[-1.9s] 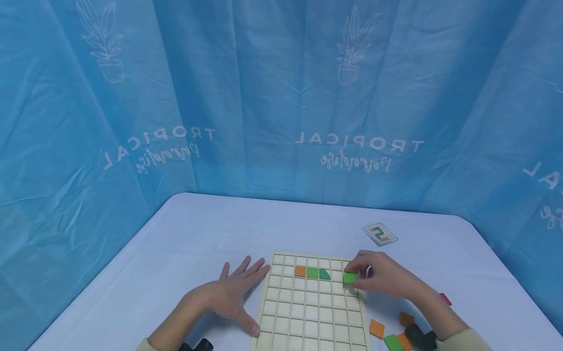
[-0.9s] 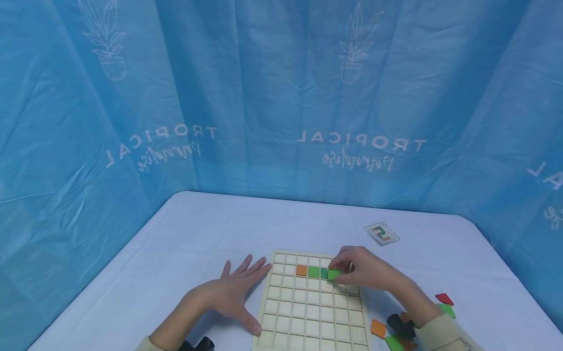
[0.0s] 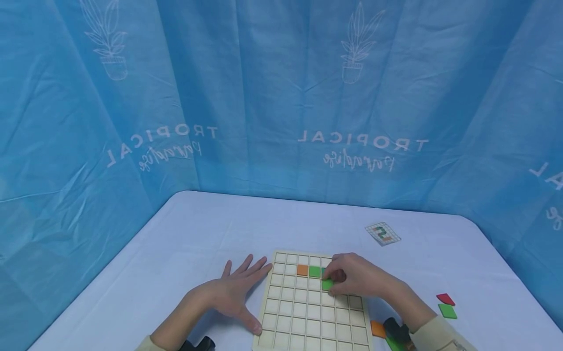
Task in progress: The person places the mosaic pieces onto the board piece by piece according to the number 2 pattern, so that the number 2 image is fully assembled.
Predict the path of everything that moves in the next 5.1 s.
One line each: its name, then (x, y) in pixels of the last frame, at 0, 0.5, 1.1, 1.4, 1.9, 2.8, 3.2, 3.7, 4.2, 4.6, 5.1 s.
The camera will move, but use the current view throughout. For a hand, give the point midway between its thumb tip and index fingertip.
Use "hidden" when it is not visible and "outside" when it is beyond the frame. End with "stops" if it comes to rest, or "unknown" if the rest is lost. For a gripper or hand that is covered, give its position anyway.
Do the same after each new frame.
right hand: (319, 286) (319, 286) (336, 281) (349, 280) (368, 282) (386, 290) (384, 290) (389, 291) (385, 291) stops

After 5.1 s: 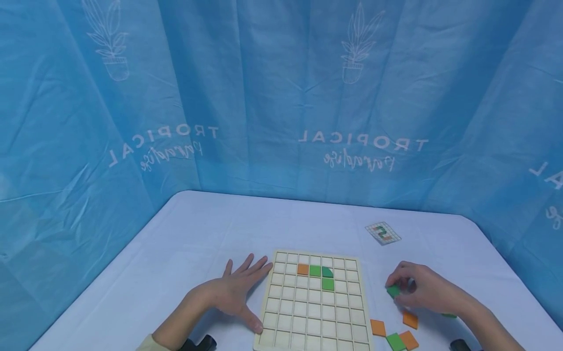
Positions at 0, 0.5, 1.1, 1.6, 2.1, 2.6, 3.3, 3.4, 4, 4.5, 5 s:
dark green quarter-circle tile: (393, 291) (385, 285) (372, 280) (363, 283) (356, 284) (349, 284) (334, 294) (333, 294) (328, 296) stops
right hand: (382, 292) (373, 286) (361, 280) (353, 284) (346, 284) (339, 286) (324, 296) (323, 297) (319, 297) (320, 295) (332, 288)

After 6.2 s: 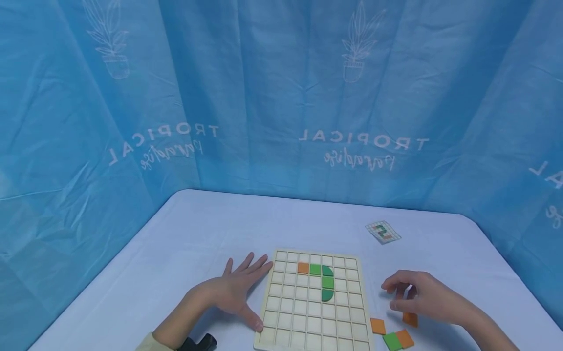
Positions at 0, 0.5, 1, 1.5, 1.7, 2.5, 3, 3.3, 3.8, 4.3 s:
light green square tile: (392, 341) (392, 341) (392, 341) (392, 341) (392, 341) (392, 342) (392, 343) (389, 337) (372, 318) (353, 304)
right hand: (378, 297) (392, 304) (393, 314) (386, 328) (387, 330) (381, 342) (382, 341) (377, 335) (362, 317) (345, 301)

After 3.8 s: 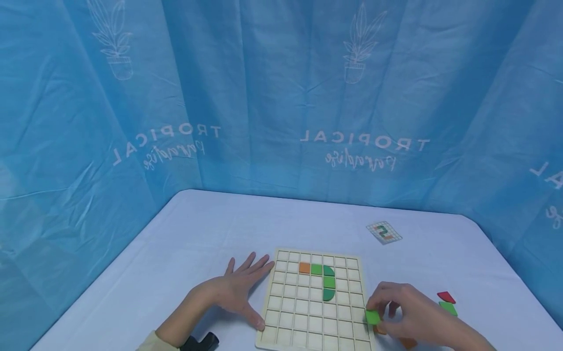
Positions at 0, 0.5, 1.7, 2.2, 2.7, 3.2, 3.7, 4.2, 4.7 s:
light green square tile: (373, 317) (355, 303) (320, 296) stops
right hand: (363, 317) (346, 301) (313, 296) (312, 297) (309, 296) (309, 294) (321, 284) (346, 282) (368, 287)

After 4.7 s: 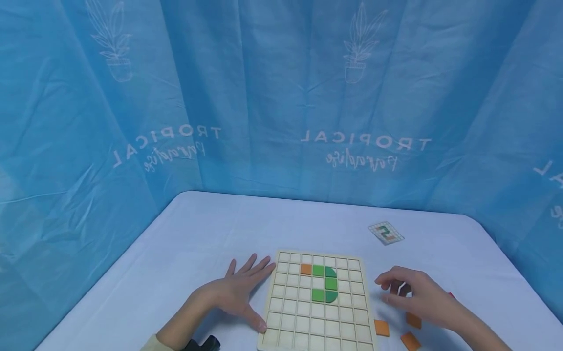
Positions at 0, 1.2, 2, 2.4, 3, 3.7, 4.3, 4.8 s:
red quarter-circle tile: (451, 295) (451, 295) (451, 295) (451, 295) (448, 297) (446, 298) (444, 299) (440, 300)
right hand: (370, 289) (424, 290) (443, 295) (440, 294) (434, 296) (437, 295) (436, 297) (427, 298)

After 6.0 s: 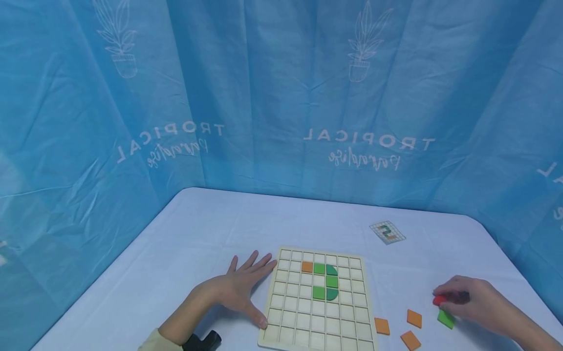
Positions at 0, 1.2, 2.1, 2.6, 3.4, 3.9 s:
red quarter-circle tile: (439, 300) (391, 284) (359, 281) (349, 279) (331, 274) (319, 277)
right hand: (426, 299) (379, 284) (350, 280) (339, 280) (322, 275) (311, 279)

